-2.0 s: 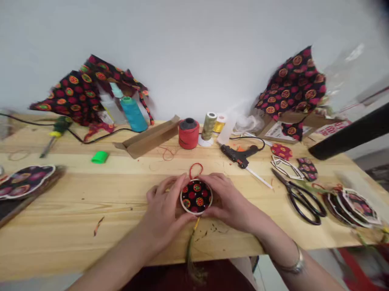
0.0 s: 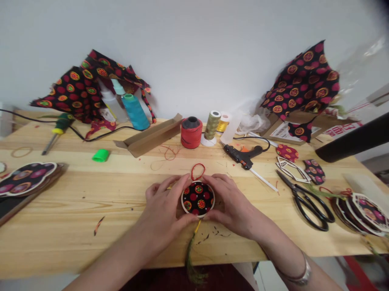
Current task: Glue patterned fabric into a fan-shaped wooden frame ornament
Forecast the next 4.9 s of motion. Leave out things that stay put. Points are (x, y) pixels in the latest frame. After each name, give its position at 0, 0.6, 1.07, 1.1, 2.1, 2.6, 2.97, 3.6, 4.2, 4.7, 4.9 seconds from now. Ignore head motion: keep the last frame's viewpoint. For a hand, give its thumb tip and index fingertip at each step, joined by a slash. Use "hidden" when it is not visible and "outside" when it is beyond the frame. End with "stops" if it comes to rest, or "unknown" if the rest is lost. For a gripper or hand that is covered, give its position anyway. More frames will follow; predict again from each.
left hand: (194, 210)/(191, 176) (194, 211)/(195, 179) (194, 210)/(200, 185) (193, 210)/(200, 184) (194, 211)/(198, 185) (196, 212)/(198, 184) (198, 211)/(198, 184) (196, 212)/(198, 185) (185, 201)/(193, 183) stops
right hand: (202, 216)/(200, 178) (201, 218)/(198, 179) (200, 218)/(194, 181) (200, 218)/(194, 181) (203, 223)/(196, 180) (206, 214)/(207, 185) (202, 212)/(203, 182) stops

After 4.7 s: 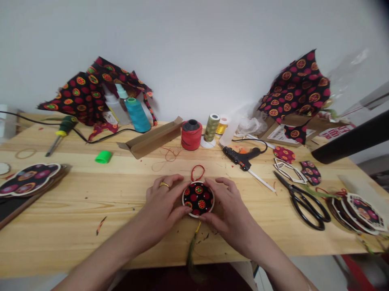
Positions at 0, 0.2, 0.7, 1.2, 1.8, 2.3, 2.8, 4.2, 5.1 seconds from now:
left hand: (186, 201)/(193, 183) (187, 200)/(193, 182) (187, 197)/(190, 181) (169, 194)/(173, 181) (170, 193)/(175, 185) (168, 195)/(173, 186) (168, 192)/(172, 185) (181, 202)/(181, 182) (219, 199)/(229, 199)
right hand: (202, 213)/(201, 180) (203, 210)/(203, 180) (224, 192)/(217, 189) (248, 192)/(245, 195) (283, 224)/(292, 235) (200, 178)/(205, 156) unknown

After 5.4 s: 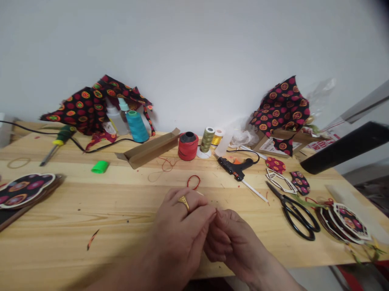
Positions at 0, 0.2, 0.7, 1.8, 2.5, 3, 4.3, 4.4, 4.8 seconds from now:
left hand: (208, 214)/(221, 218) (205, 214)/(218, 221) (147, 183)/(144, 196) (191, 220)/(186, 180) (191, 220)/(188, 182) (191, 221)/(188, 182) (191, 221)/(187, 187) stops
right hand: (218, 207)/(231, 241) (217, 212)/(229, 247) (236, 210)/(239, 231) (201, 223)/(204, 189) (202, 221)/(202, 190) (202, 222)/(202, 192) (203, 219)/(202, 193) stops

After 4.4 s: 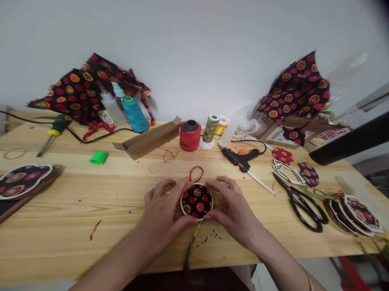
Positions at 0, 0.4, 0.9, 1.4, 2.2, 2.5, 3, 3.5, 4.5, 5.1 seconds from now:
left hand: (194, 212)/(190, 178) (195, 213)/(192, 179) (196, 213)/(195, 180) (187, 199)/(186, 178) (171, 194)/(167, 177) (173, 194)/(168, 178) (195, 199)/(199, 191) (191, 196)/(195, 187) (194, 201)/(197, 187) (196, 201)/(196, 186)
right hand: (206, 211)/(206, 185) (207, 211)/(205, 185) (204, 214)/(204, 186) (197, 225)/(203, 185) (195, 218)/(198, 172) (196, 215)/(201, 170) (197, 219)/(204, 166) (218, 186)/(209, 199) (213, 197)/(214, 206) (214, 193)/(216, 203)

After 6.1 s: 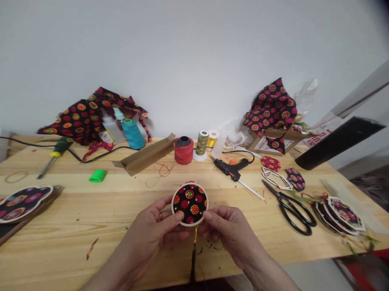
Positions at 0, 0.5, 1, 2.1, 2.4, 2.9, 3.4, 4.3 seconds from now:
round fabric ornament with tassel: (190, 205) (191, 206) (193, 211) (210, 205) (204, 210) (199, 211) (195, 214) (182, 194)
left hand: (190, 212)/(187, 195) (190, 212)/(186, 196) (182, 204)/(190, 200) (193, 209)/(200, 203) (193, 210)/(198, 204) (189, 211)/(193, 207) (184, 211)/(187, 206) (178, 189)/(177, 190)
right hand: (203, 211)/(198, 222) (201, 210)/(203, 221) (204, 214)/(209, 227) (222, 207)/(224, 219) (215, 211)/(219, 223) (210, 211)/(212, 223) (215, 203)/(209, 220) (189, 182)/(191, 188)

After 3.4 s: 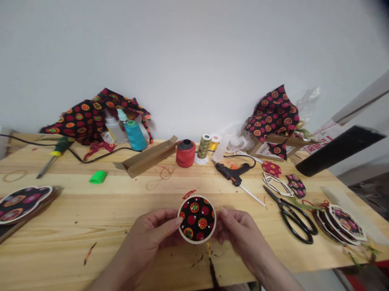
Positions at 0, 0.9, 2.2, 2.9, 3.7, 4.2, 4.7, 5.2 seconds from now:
round fabric ornament with tassel: (197, 219) (184, 198) stops
left hand: (186, 216)/(189, 211) (179, 193)/(179, 193) (174, 194)/(183, 188) (175, 191)/(181, 186) (185, 209)/(176, 175) (184, 209)/(178, 176) (181, 211)/(178, 180) (180, 210)/(177, 181)
right hand: (217, 208)/(210, 226) (190, 186)/(193, 192) (194, 188)/(194, 195) (199, 181)/(193, 184) (192, 209)/(189, 181) (193, 207)/(190, 182) (194, 207)/(188, 185) (193, 208)/(187, 186)

